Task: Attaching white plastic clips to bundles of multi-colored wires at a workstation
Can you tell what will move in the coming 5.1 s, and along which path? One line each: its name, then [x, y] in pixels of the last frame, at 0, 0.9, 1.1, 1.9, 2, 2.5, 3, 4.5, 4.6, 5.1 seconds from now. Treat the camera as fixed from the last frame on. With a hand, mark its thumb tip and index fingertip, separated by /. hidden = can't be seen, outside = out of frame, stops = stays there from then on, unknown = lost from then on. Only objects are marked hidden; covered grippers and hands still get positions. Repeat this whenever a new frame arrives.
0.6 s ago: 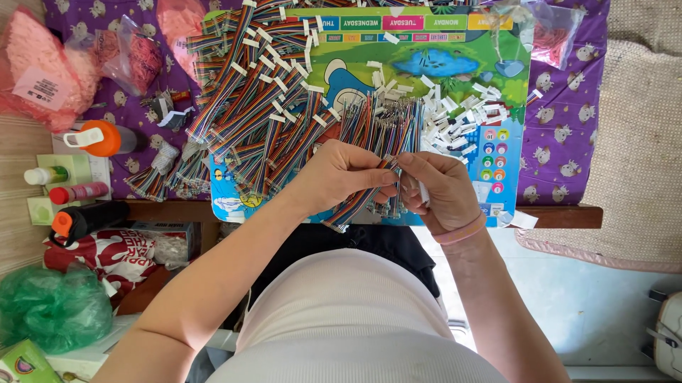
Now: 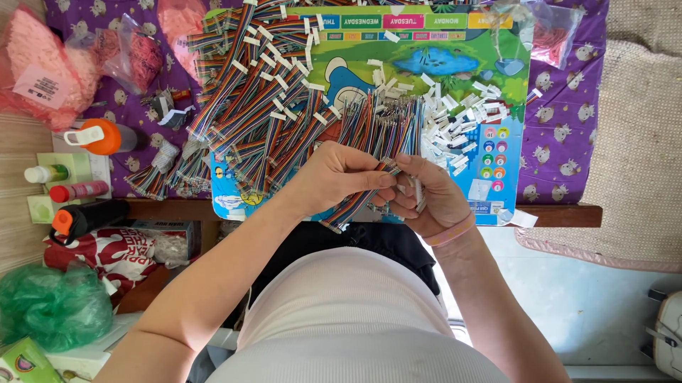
multi-colored ribbon wire bundle: [358, 198] [348, 193] [347, 189] [336, 198] [329, 194] [335, 204] [334, 205] [324, 212] stops
handful of white plastic clips: [418, 193] [411, 190] [407, 188] [406, 195] [404, 195] [401, 200] [407, 206] [413, 213] [413, 214] [408, 208]
single white plastic clip: hidden hidden [384, 160] [378, 169] [371, 165] [372, 183] stops
left hand: [391, 183]/[394, 186] [385, 175]/[386, 176] [379, 169]/[382, 171] [369, 181]/[374, 182] [364, 174]/[370, 175] [371, 211]/[376, 210] [375, 212]/[377, 213] [362, 211]/[367, 214] [363, 211]/[370, 212] [364, 203]/[366, 206]
right hand: [399, 160]/[399, 179] [395, 146]/[387, 162] [403, 143]/[384, 155] [392, 168]/[382, 160] [386, 175]/[378, 164] [378, 181]/[366, 172] [381, 196]/[373, 186] stops

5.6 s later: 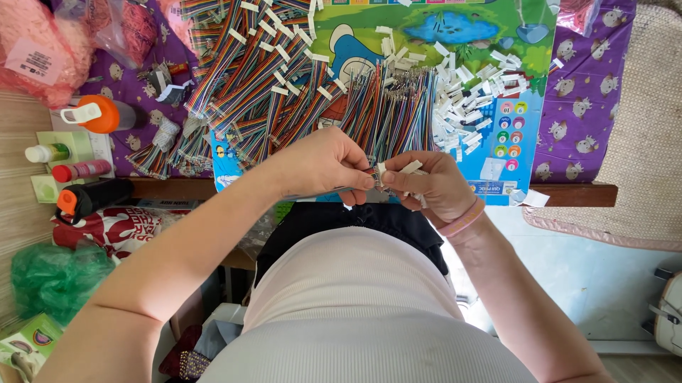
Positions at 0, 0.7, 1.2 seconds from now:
multi-colored ribbon wire bundle: [332, 188] [333, 190] [349, 169]
left hand: [370, 184]/[374, 190] [363, 187]/[368, 200] [370, 174]/[360, 193]

